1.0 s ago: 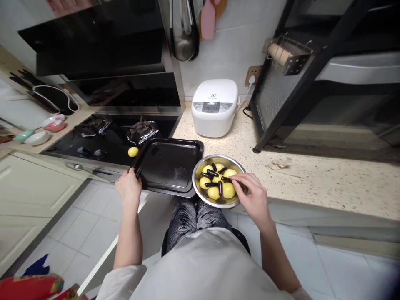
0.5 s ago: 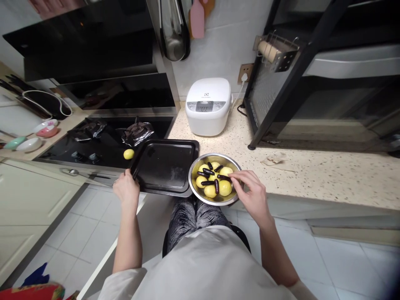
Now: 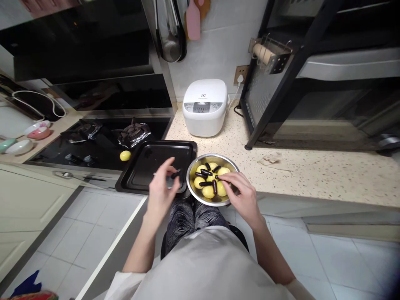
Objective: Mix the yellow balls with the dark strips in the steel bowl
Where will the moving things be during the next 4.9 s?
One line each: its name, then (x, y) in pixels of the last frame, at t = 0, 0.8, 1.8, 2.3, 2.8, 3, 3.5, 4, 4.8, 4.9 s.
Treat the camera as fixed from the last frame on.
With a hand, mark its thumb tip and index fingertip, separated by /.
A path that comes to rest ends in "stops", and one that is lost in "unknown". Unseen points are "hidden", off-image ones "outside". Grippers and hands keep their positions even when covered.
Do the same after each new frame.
bunch of dark purple strips: (209, 177) (209, 177) (209, 177) (211, 177) (210, 178) (210, 179) (209, 178) (210, 179) (202, 162) (186, 163)
left hand: (175, 177)/(173, 159) (202, 193)/(209, 189) (201, 198)/(209, 195) (204, 188)/(211, 167) (207, 187)/(215, 165) (207, 185)/(214, 166) (207, 182)/(211, 172) (209, 183)/(214, 173) (141, 174)/(138, 169) (140, 175)/(137, 171)
right hand: (225, 182)/(217, 179) (224, 172)/(222, 172) (238, 177)/(234, 176) (211, 190)/(210, 169) (211, 187)/(210, 169) (214, 188)/(209, 170) (216, 188)/(212, 179) (214, 190)/(215, 183) (199, 167)/(201, 166) (187, 166)/(189, 166)

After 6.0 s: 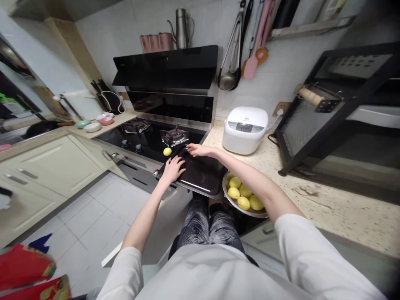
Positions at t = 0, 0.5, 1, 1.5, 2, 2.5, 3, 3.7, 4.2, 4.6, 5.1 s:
steel bowl: (247, 193) (247, 193) (249, 190) (228, 165) (211, 155) (209, 152) (213, 153) (226, 149) (255, 182) (253, 186) (250, 185)
left hand: (184, 168)/(186, 162) (185, 165)/(187, 161) (185, 165)/(188, 158) (219, 164)/(217, 151) (221, 163)/(211, 145) (215, 161)/(208, 146) (215, 165)/(214, 156) (218, 167)/(217, 160) (220, 166)/(221, 165) (212, 168)/(212, 162) (213, 174)/(210, 165)
right hand: (190, 156)/(183, 149) (265, 175)/(265, 171) (263, 190)/(269, 197) (241, 158)/(241, 166) (220, 149)/(220, 148) (214, 154)/(212, 142) (219, 155)/(215, 140) (234, 147)/(236, 134) (275, 185)/(279, 191) (269, 189)/(275, 196) (289, 191)/(281, 184)

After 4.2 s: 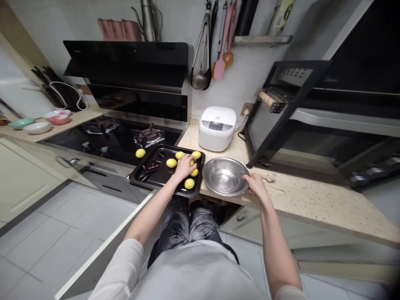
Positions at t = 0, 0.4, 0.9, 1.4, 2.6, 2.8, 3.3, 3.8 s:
yellow ball: hidden hidden (182, 172) (218, 181) stops
yellow ball: (189, 183) (189, 183) (189, 183) (189, 183) (192, 185) (192, 187) (207, 175) (212, 179)
left hand: (195, 164)/(196, 163) (188, 166)/(188, 161) (189, 172)/(185, 164) (218, 187)/(215, 174) (191, 184)/(190, 182) (196, 188)/(195, 183) (209, 178)/(211, 172) (210, 183)/(214, 179)
right hand: (242, 177)/(246, 182) (238, 181)/(242, 187) (252, 182)/(247, 176) (218, 186)/(216, 173) (223, 186)/(219, 177) stops

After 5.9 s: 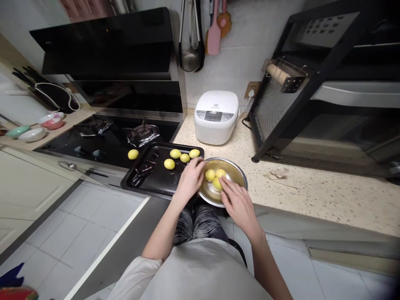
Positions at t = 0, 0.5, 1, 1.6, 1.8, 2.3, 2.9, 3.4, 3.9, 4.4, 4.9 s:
yellow ball: (169, 164) (170, 165) (207, 184) stops
yellow ball: (185, 157) (185, 157) (185, 157) (185, 157) (185, 157) (185, 158) (227, 187) (232, 181) (230, 180) (230, 182) (232, 183)
left hand: (201, 171)/(209, 163) (172, 170)/(174, 162) (208, 190)/(212, 178) (209, 188)/(210, 178) (196, 169)/(198, 164) (183, 162)/(187, 157) (228, 193)/(229, 184) (219, 196)/(224, 190) (219, 197)/(224, 190) (194, 159)/(199, 153) (195, 158)/(198, 150)
right hand: (222, 192)/(216, 178) (222, 192)/(216, 178) (223, 192)/(217, 178) (223, 192)/(217, 179) (223, 192)/(216, 178) (221, 193)/(215, 177) (225, 191)/(225, 180) (235, 184)/(228, 177) (231, 183)/(223, 174) (235, 185)/(229, 178) (238, 186)/(234, 181)

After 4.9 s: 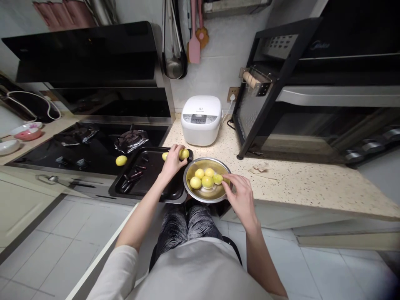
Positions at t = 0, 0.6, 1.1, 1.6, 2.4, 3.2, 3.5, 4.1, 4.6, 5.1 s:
yellow ball: (184, 154) (205, 188) stops
yellow ball: (166, 156) (166, 156) (166, 156) (166, 156) (165, 157) (212, 182) (217, 185) (216, 186) stops
left hand: (184, 159)/(187, 151) (205, 194)/(210, 183) (203, 193)/(207, 187) (204, 192)/(208, 186) (172, 162)/(177, 152) (211, 189)/(216, 175) (210, 196)/(214, 184) (183, 184)/(184, 172) (139, 176)/(138, 173) (146, 171)/(146, 170)
right hand: (224, 181)/(220, 177) (212, 187)/(206, 186) (213, 187)/(205, 183) (211, 185)/(201, 176) (219, 185)/(212, 180) (211, 187)/(212, 176) (217, 188)/(217, 181) (215, 185)/(216, 179) (217, 187)/(216, 182) (220, 186)/(219, 183)

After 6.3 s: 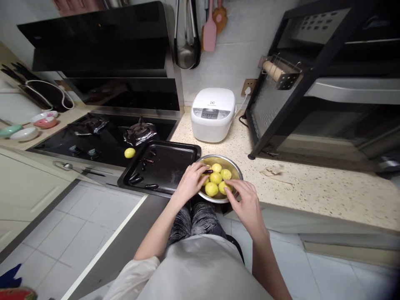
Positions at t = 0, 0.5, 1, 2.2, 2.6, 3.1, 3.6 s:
dark purple strip: (151, 186) (149, 184) (167, 175) (215, 168) stops
dark purple strip: hidden hidden hidden hidden hidden (152, 159) (213, 179)
left hand: (209, 176)/(213, 169) (153, 185)/(154, 184) (167, 177)/(168, 178) (213, 166)/(219, 165) (153, 161)/(161, 156) (150, 161)/(155, 161) (215, 183)/(217, 173)
right hand: (226, 188)/(224, 185) (221, 189)/(219, 186) (223, 189)/(221, 186) (228, 188)/(225, 185) (223, 189)/(222, 186) (226, 188)/(224, 185) (219, 190)/(217, 176)

